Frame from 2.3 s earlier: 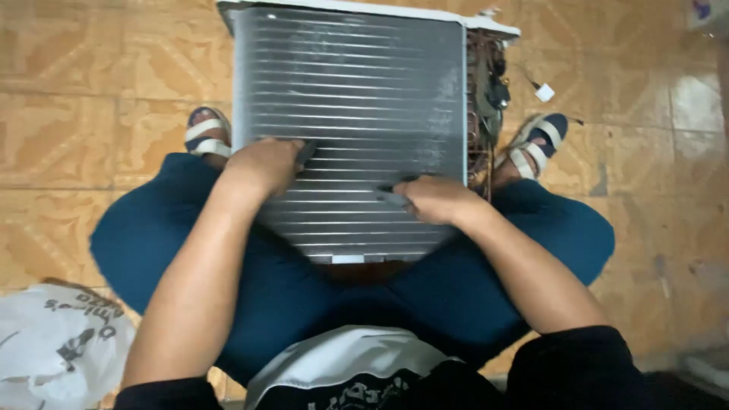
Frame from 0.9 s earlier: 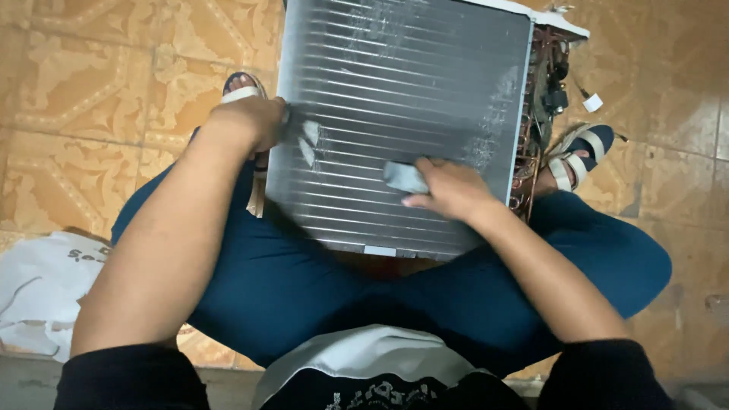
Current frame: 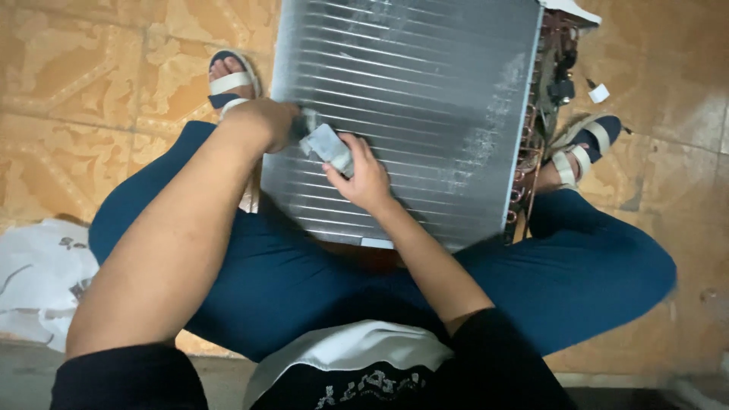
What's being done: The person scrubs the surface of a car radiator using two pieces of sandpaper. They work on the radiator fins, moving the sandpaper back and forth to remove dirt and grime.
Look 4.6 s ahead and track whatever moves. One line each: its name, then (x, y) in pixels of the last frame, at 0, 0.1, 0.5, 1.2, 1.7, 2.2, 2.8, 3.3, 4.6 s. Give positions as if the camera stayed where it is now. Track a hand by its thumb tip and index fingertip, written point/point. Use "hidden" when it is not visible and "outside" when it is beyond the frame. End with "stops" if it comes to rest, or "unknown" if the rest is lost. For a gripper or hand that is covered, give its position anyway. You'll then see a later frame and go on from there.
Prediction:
flat gray metal blade with white band: (298, 125) (302, 127) (300, 124) (346, 103) (343, 101) (350, 106) (351, 100) (351, 102) (337, 143)
flat light gray metal strip: (330, 148) (330, 149) (325, 152) (324, 153) (325, 152) (322, 152) (325, 151) (322, 151) (351, 127)
left hand: (269, 142)/(290, 118) (273, 143)/(301, 118) (282, 138)/(300, 114) (314, 122)/(343, 99) (312, 121)/(338, 99) (328, 129)/(347, 105) (323, 121)/(337, 100) (313, 119)/(339, 102) (303, 144)/(310, 137)
right hand: (326, 168)/(341, 134) (322, 172)/(340, 134) (320, 174)/(335, 139) (321, 173)/(331, 140) (323, 173)/(333, 137) (322, 173)/(333, 137) (324, 170)/(335, 137) (325, 172)/(335, 137) (354, 125)/(350, 122)

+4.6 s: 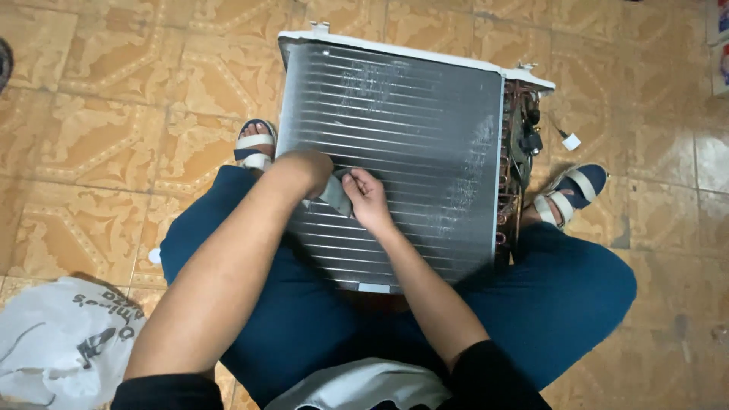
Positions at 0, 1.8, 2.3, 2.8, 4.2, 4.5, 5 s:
flat gray metal blade with white band: (334, 191) (450, 204) (486, 193) (528, 189) hidden hidden hidden
flat light gray metal strip: (345, 178) (455, 167) (496, 148) (568, 155) (339, 194) (340, 187) (341, 182)
right hand: (347, 176)/(344, 174) (459, 163)/(449, 171) (510, 146)/(493, 159) (579, 156)/(566, 164) (344, 215)/(341, 179) (338, 211)/(348, 181) (338, 198)/(351, 170)

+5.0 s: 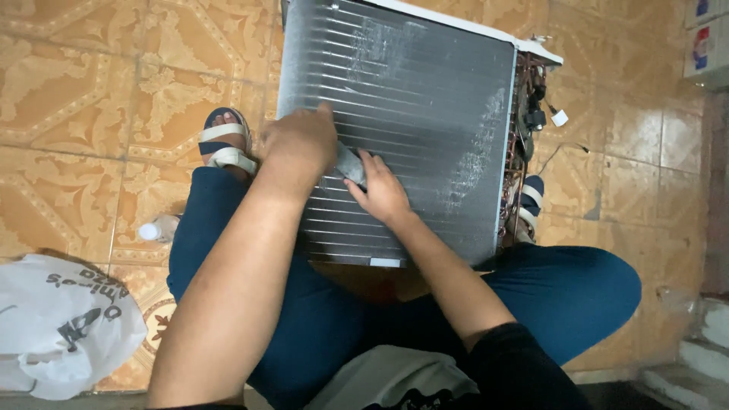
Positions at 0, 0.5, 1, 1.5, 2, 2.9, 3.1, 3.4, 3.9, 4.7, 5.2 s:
flat gray metal blade with white band: hidden hidden (342, 117) (337, 128) (333, 132) (339, 144) (340, 146) (342, 150) (329, 155) (312, 161) (313, 172)
flat light gray metal strip: (351, 165) (394, 188) (395, 186) (397, 184) (402, 183) (398, 182) (397, 183) (408, 163) (355, 148) (347, 177) (344, 185)
left hand: (313, 139)/(320, 125) (316, 133)/(322, 123) (315, 142)/(321, 126) (311, 155)/(325, 133) (303, 160)/(325, 138) (341, 162)/(349, 158) (326, 162)/(337, 152) (314, 176)/(326, 158) (297, 181)/(296, 181) (290, 187)/(291, 192) (293, 192)/(293, 204)
right hand: (348, 182)/(361, 152) (387, 202)/(406, 176) (391, 201)/(407, 178) (392, 201)/(409, 179) (398, 196)/(415, 175) (391, 197)/(410, 178) (391, 197)/(410, 179) (392, 175)/(413, 163) (350, 168)/(367, 140) (341, 178)/(341, 163) (336, 182)/(333, 173)

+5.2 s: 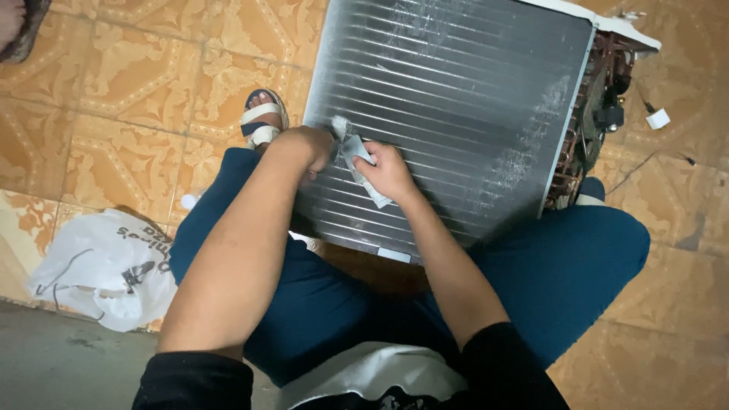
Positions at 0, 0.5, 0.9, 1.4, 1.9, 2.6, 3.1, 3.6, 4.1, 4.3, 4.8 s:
right hand: (355, 162)/(355, 153) (354, 165)/(352, 157) (355, 169)/(350, 162) (354, 166)/(348, 158) (354, 165)/(347, 159) (355, 164)/(348, 158) (355, 165)/(346, 161) (353, 167)/(346, 166) (351, 165)/(345, 165) (354, 165)/(344, 154) (354, 167)/(345, 161)

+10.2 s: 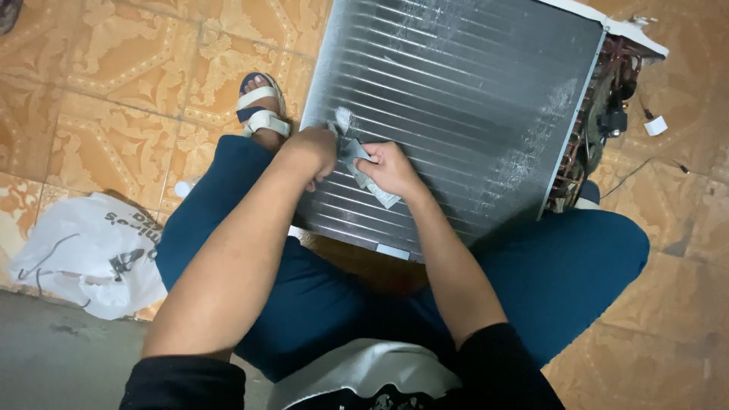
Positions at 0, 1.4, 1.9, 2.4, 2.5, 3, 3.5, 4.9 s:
flat gray metal blade with white band: (336, 137) (335, 139) (330, 59) (500, 240) (496, 246) (539, 297) (422, 165) (500, 169)
flat light gray metal strip: (366, 170) (360, 175) (363, 188) (397, 232) (400, 228) (401, 146) (548, 136) hidden
left hand: (318, 177)/(319, 173) (320, 167)/(320, 175) (325, 87)/(307, 43) (482, 256)/(532, 237) (494, 270)/(539, 255) (502, 288)/(545, 272) (479, 203)/(460, 184) (476, 195)/(479, 186)
right hand: (357, 166)/(349, 163) (350, 164)/(341, 161) (384, 184)/(366, 178) (351, 241)/(354, 233) (344, 234)/(357, 223) (405, 157)/(407, 143) (540, 160)/(546, 130) (319, 222)/(304, 196)

